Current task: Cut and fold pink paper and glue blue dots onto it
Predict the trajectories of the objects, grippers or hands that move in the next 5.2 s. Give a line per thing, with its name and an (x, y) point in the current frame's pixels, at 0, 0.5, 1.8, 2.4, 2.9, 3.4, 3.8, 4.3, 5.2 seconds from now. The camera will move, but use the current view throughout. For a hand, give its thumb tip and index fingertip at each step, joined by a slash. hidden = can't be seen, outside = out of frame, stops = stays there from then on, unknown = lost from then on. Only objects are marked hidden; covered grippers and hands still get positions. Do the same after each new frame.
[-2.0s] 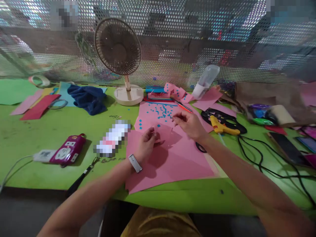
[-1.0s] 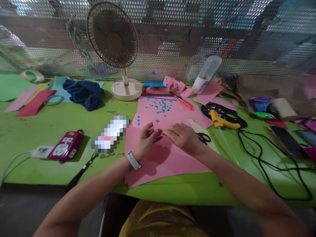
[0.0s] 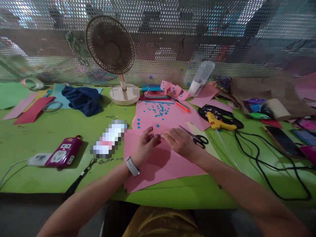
left hand: (162, 135)/(155, 128) (162, 135)/(156, 128) (163, 136)/(156, 127) (162, 136)/(155, 126) (162, 135)/(155, 127) (162, 136)/(157, 127) (164, 138)/(160, 130) (164, 138)/(160, 130) (165, 137)/(162, 133)
right hand: (164, 137)/(163, 136) (165, 138)/(163, 138) (165, 139)/(164, 141) (165, 137)/(163, 137) (165, 135)/(164, 136) (163, 135)/(164, 136) (164, 134)/(164, 135) (164, 134)/(164, 133) (164, 133)/(166, 127)

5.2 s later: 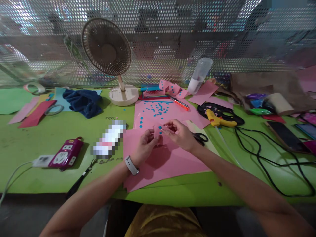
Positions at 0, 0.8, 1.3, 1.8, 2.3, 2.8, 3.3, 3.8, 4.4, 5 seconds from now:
left hand: (163, 136)/(160, 133) (163, 135)/(161, 133) (162, 135)/(160, 134) (162, 134)/(160, 134) (161, 134)/(161, 137) (160, 132)/(157, 138) (160, 133)/(159, 138) (161, 134)/(160, 138) (161, 135)/(163, 138) (155, 136)/(157, 132)
right hand: (162, 132)/(164, 126) (162, 132)/(163, 129) (163, 134)/(162, 128) (162, 133)/(162, 128) (162, 134)/(161, 130) (165, 132)/(165, 129) (162, 134)/(161, 134) (162, 132)/(162, 133) (161, 133)/(164, 133) (162, 133)/(164, 130)

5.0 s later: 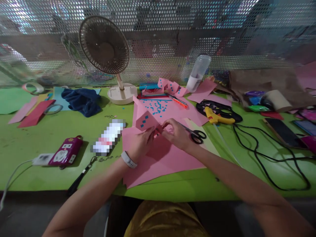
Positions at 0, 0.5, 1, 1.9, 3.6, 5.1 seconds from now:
pink paper strip with blue diamonds: (149, 122) (148, 121) (148, 120) (143, 120) (146, 121) (146, 121)
yellow hot glue gun: (216, 118) (216, 118) (216, 118) hidden (183, 132) (180, 133)
left hand: (153, 134)/(156, 130) (153, 132)/(156, 130) (155, 133)/(158, 132) (149, 124)/(148, 124) (158, 131)/(159, 126) (159, 132)/(159, 129)
right hand: (160, 131)/(163, 128) (162, 128)/(163, 123) (161, 129)/(160, 127) (201, 91)/(198, 92) (175, 140)/(175, 137) (175, 140)/(173, 137)

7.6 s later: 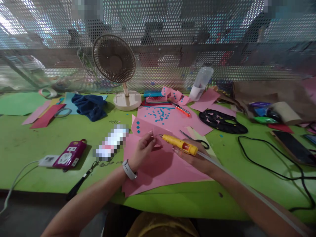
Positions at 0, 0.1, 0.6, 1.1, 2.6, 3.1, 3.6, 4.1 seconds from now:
yellow hot glue gun: (180, 144) (180, 144) (179, 143) (180, 143) (220, 128) (217, 129) stops
left hand: (159, 139)/(159, 136) (159, 139)/(159, 136) (159, 139)/(159, 136) (159, 139)/(159, 137) (153, 134)/(153, 134) (151, 133)/(150, 133) (153, 135)/(152, 135) (153, 135)/(152, 134)
right hand: (177, 151)/(178, 150) (177, 151)/(178, 151) (177, 151)/(177, 150) (177, 150)/(179, 151) (220, 126)/(218, 121) (169, 139)/(168, 138) (172, 135)/(170, 136) (170, 139)/(167, 138)

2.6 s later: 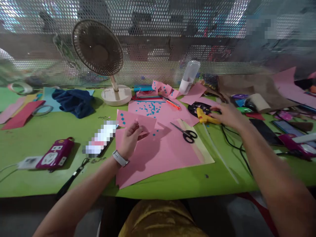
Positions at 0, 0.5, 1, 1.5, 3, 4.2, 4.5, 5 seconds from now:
right hand: (206, 117)/(205, 112) (161, 131)/(159, 131) (164, 128)/(161, 129) (162, 132)/(159, 131) (151, 123)/(152, 123) (148, 124)/(149, 124) stops

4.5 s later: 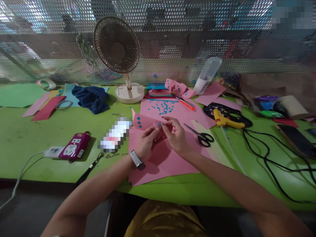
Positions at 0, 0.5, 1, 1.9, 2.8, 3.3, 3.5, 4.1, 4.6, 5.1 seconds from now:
small blue paper diamond: (159, 124) (161, 124) (161, 127) hidden (161, 124) (153, 119) (149, 116) stops
left hand: (161, 128)/(159, 128) (161, 128)/(158, 128) (159, 128)/(157, 129) (159, 128)/(158, 129) (160, 128)/(158, 129) (155, 125)/(151, 125) stops
right hand: (163, 125)/(163, 125) (163, 126)/(165, 124) (164, 127)/(166, 123) (163, 127)/(165, 125) (178, 114)/(172, 119) (184, 104)/(181, 109) (171, 126)/(171, 126) (170, 134)/(166, 135) (167, 135)/(164, 134) (171, 132)/(169, 133)

